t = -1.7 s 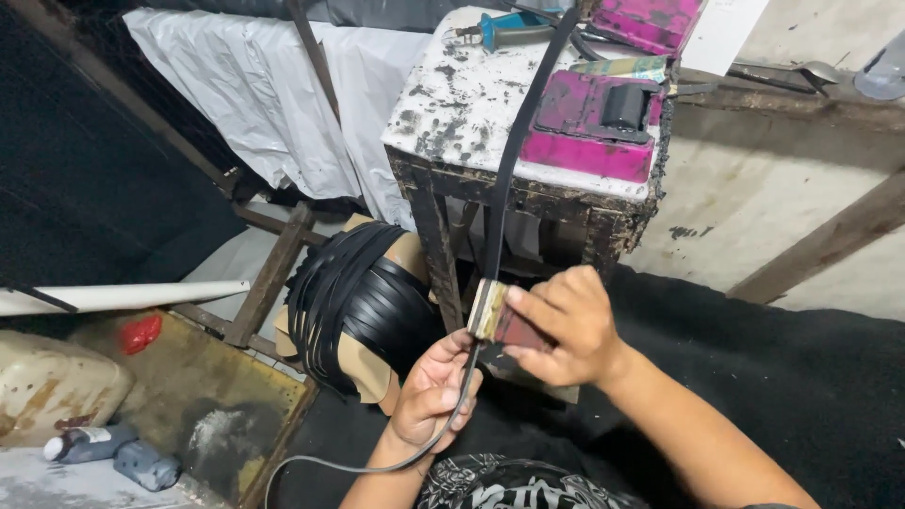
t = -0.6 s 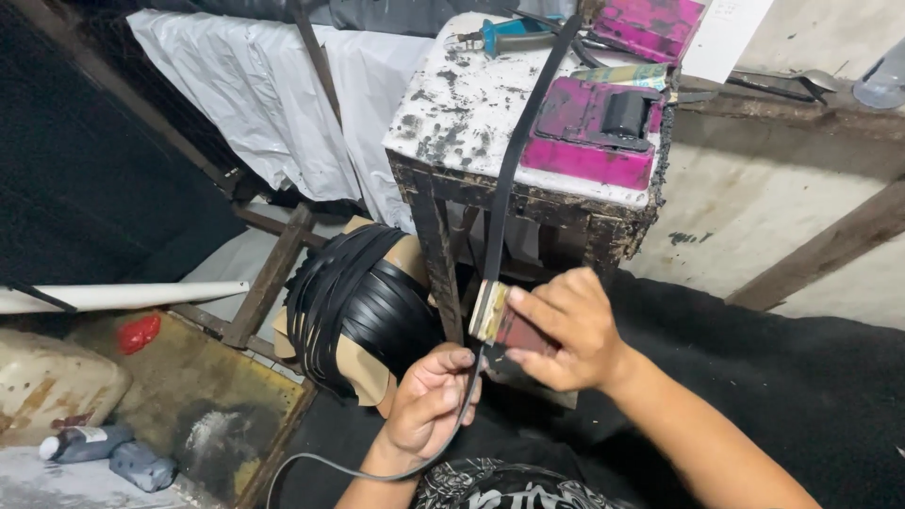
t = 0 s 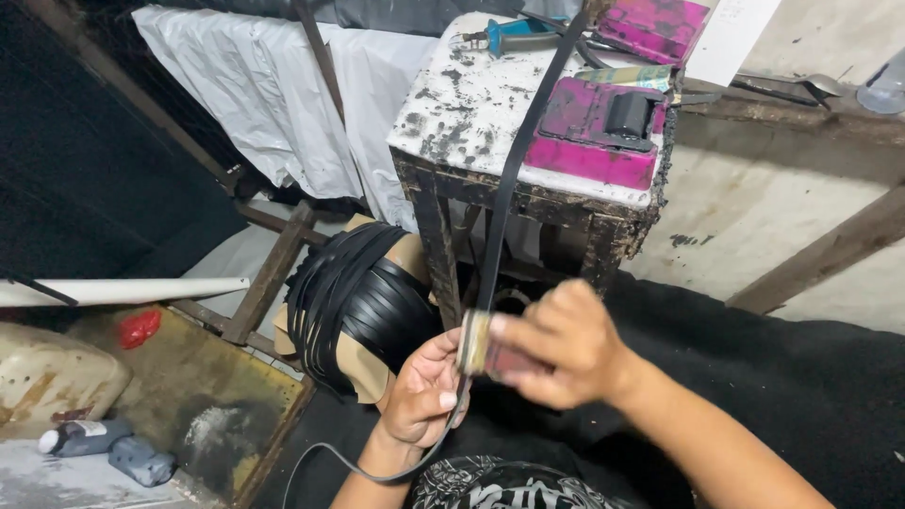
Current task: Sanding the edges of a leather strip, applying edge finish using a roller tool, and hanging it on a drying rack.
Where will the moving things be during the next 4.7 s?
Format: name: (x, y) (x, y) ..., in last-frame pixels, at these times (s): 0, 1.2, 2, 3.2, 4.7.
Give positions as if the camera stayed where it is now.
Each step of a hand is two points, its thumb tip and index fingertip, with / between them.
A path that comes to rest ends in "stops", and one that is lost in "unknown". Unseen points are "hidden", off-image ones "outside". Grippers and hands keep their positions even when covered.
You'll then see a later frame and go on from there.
black leather strip: (486, 290) (486, 300) (500, 269) (489, 302) (494, 261)
reddish-brown sanding block: (498, 351) (485, 407) (514, 321) (493, 362) (508, 310)
left hand: (453, 397)/(469, 336) (458, 390)/(473, 354) (459, 394)/(476, 337) stops
right hand: (510, 388)/(491, 338) (508, 426)/(482, 378) (516, 368)/(512, 317) (507, 393)/(493, 347) (507, 362)/(501, 305)

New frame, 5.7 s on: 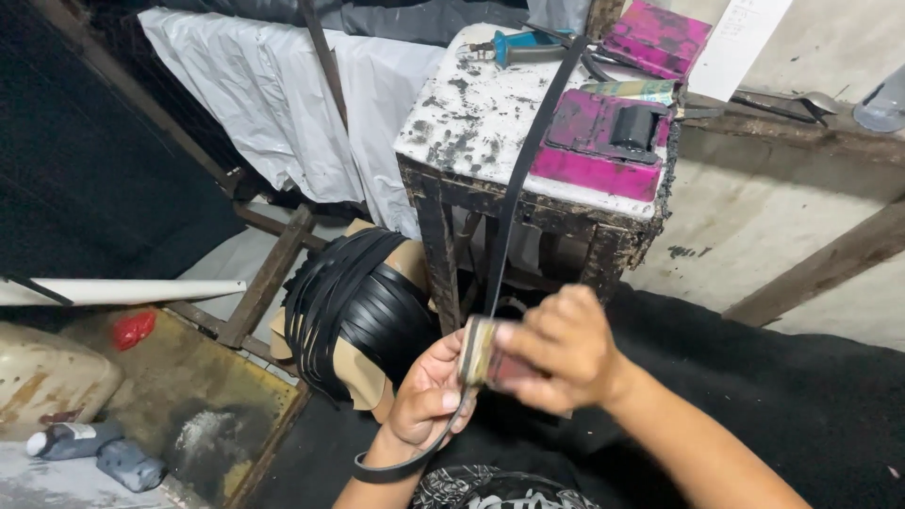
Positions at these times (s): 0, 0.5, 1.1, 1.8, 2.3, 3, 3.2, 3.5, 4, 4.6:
black leather strip: (491, 300) (491, 309) (498, 277) (497, 281) (485, 322) (482, 323) (481, 319) (478, 353) (479, 331) (478, 308)
reddish-brown sanding block: (498, 356) (480, 399) (517, 327) (508, 335) (478, 402) (474, 422) (506, 340) (517, 314) (481, 413) (494, 357)
left hand: (462, 395)/(479, 333) (462, 393)/(483, 335) (463, 394)/(479, 334) (462, 402)/(477, 340) (459, 395)/(476, 347) (459, 385)/(479, 325) (459, 393)/(477, 331) (456, 397)/(479, 334) (471, 365)/(474, 335) (459, 387)/(478, 326)
right hand: (510, 392)/(496, 342) (506, 410)/(488, 360) (517, 367)/(510, 318) (515, 374)/(505, 321) (501, 423)/(482, 376) (499, 428)/(472, 387) (509, 373)/(506, 317) (517, 358)/(515, 302) (506, 430)/(482, 376) (508, 385)/(497, 331)

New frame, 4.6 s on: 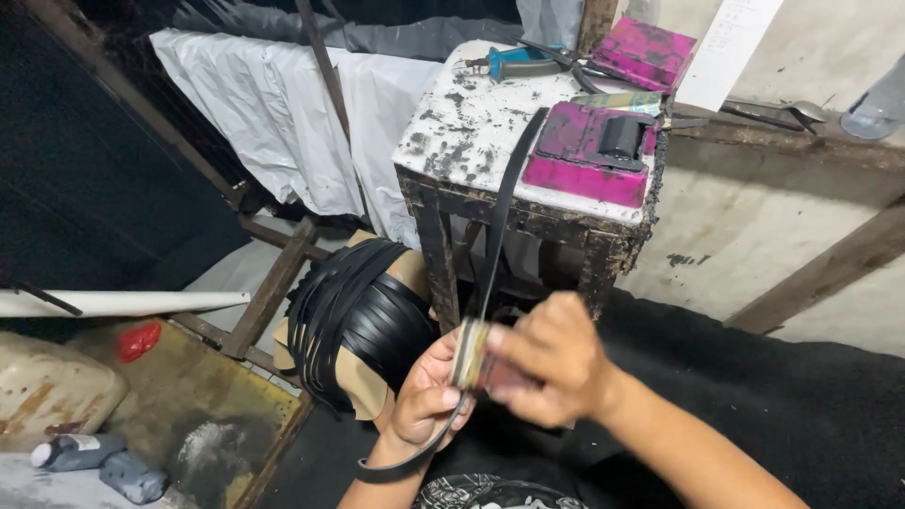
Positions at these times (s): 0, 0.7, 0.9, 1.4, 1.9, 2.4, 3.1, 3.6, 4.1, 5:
black leather strip: (475, 314) (479, 334) (475, 365) (485, 323) (475, 348) (469, 370) (467, 372) (471, 361) stops
reddish-brown sanding block: (489, 361) (475, 393) (508, 324) (487, 372) (471, 415) (504, 328) (511, 319) (477, 409) (554, 318) (529, 300)
left hand: (457, 391)/(476, 332) (460, 391)/(476, 336) (462, 398)/(480, 342) (462, 384)/(479, 324) (455, 395)/(475, 337) (457, 384)/(477, 330) (452, 393)/(474, 332) (458, 398)/(479, 334) (463, 364)/(473, 327) (461, 366)/(475, 316)
right hand: (503, 388)/(492, 335) (499, 404)/(477, 358) (515, 369)/(503, 317) (498, 400)/(485, 347) (493, 428)/(470, 384) (501, 380)/(495, 326) (507, 368)/(508, 309) (498, 422)/(479, 373) (591, 300)/(512, 289) (524, 338)/(534, 286)

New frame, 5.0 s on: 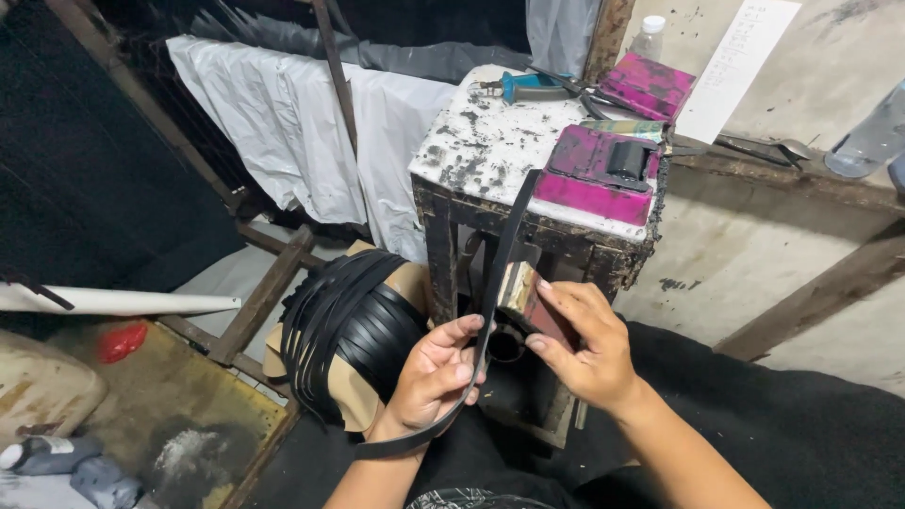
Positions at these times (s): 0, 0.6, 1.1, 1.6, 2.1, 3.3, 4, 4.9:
black leather strip: (477, 368) (462, 406) (476, 353) (468, 390) (470, 353) (455, 420) (465, 411) (472, 378)
reddish-brown sanding block: (537, 305) (501, 358) (485, 397) (525, 315) (490, 394) (500, 371) (525, 329) (485, 418)
left hand: (468, 368)/(482, 321) (467, 380)/(482, 324) (464, 390)/(482, 331) (462, 399)/(482, 342) (464, 388)/(477, 324) (466, 388)/(476, 338) (464, 403)/(484, 353) (460, 398)/(482, 340)
right hand: (531, 342)/(543, 292) (510, 392)/(509, 353) (506, 412)/(498, 368) (523, 361)/(527, 318) (505, 413)/(499, 369) (512, 404)/(509, 363) (523, 377)/(527, 334) (501, 431)/(492, 391)

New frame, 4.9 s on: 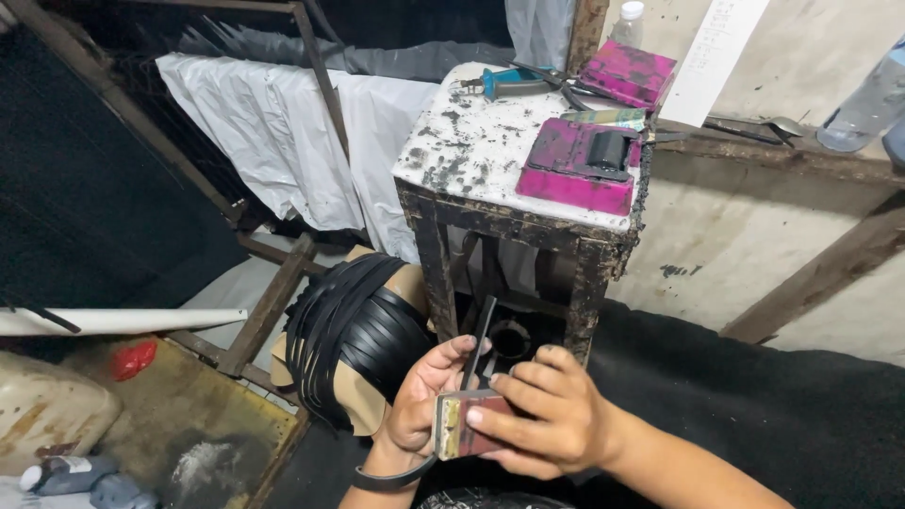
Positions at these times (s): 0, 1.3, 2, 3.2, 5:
black leather strip: (465, 382) (438, 430) (415, 417) (476, 401) (585, 429)
reddish-brown sanding block: (472, 424) (510, 335) (452, 240) (522, 96) (522, 96)
left hand: (453, 402)/(474, 343) (449, 403)/(476, 340) (411, 405)/(442, 345) (505, 498)/(537, 473) unknown
right hand: (491, 435)/(481, 396) (509, 381)/(515, 339) (449, 275)/(431, 196) (518, 366)/(521, 355) (621, 438)/(666, 452)

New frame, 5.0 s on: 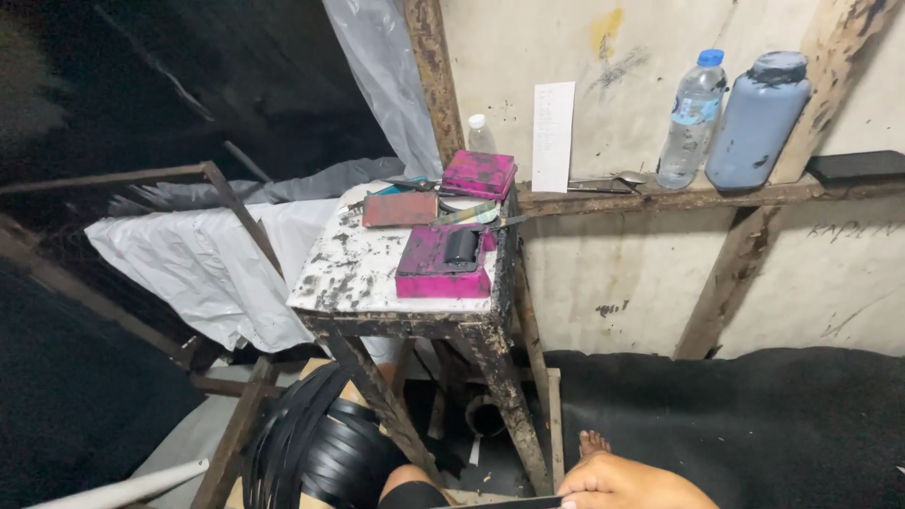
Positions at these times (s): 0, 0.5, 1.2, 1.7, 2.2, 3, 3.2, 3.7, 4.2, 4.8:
black leather strip: (520, 503) (509, 461) (493, 406) (523, 400) (511, 369) (448, 371) (414, 344) (346, 152) (384, 157) (376, 160)
right hand: (554, 503)/(598, 505) (566, 455)/(575, 429) (573, 380)/(587, 392) (548, 374)/(567, 397) (584, 323)/(576, 315) (537, 345)/(576, 348) (534, 335)/(559, 341) (471, 212)/(462, 202) (453, 219)/(448, 198) (448, 220)/(442, 203)

